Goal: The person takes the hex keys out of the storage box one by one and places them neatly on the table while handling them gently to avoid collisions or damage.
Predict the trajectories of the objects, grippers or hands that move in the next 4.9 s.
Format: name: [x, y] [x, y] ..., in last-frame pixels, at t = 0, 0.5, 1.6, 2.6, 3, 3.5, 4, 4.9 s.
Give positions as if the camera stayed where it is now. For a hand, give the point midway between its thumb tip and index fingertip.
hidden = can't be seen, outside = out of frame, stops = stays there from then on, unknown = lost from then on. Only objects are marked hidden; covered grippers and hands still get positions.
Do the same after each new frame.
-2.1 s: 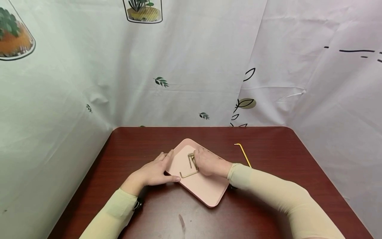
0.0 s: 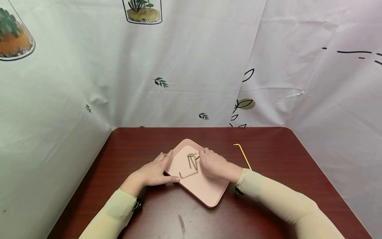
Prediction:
small brass-colored hex key: [198, 157] [200, 157] [205, 157] [211, 155] [213, 154] [217, 152] [219, 150] [226, 147]
right hand: [200, 161] [203, 160] [208, 161] [214, 160] [217, 159] [220, 159] [223, 157] [230, 154]

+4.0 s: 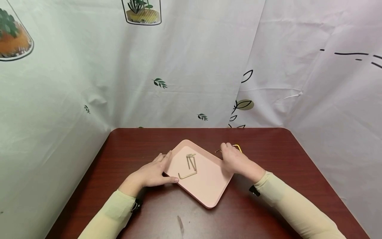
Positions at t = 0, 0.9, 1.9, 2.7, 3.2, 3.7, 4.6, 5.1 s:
small brass-colored hex key: [218, 151] [225, 148] [230, 146] [233, 145] [236, 145] [239, 145] [242, 146] [243, 146]
right hand: [222, 158] [229, 154] [235, 151] [238, 150] [241, 150] [243, 151] [246, 151] [247, 150]

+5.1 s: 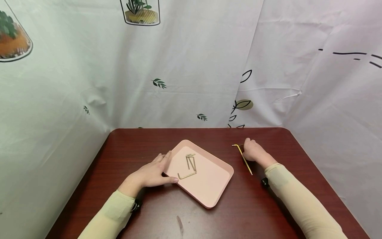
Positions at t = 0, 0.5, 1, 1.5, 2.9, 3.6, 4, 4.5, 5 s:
right hand: [247, 150] [248, 150] [247, 149] [249, 149] [246, 147] [236, 147] [231, 148] [227, 150] [222, 152]

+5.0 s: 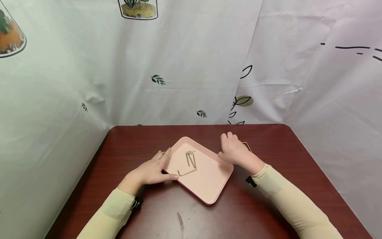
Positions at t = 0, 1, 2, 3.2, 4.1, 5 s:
right hand: [222, 149] [211, 153] [200, 157] [193, 157] [195, 159] [192, 157]

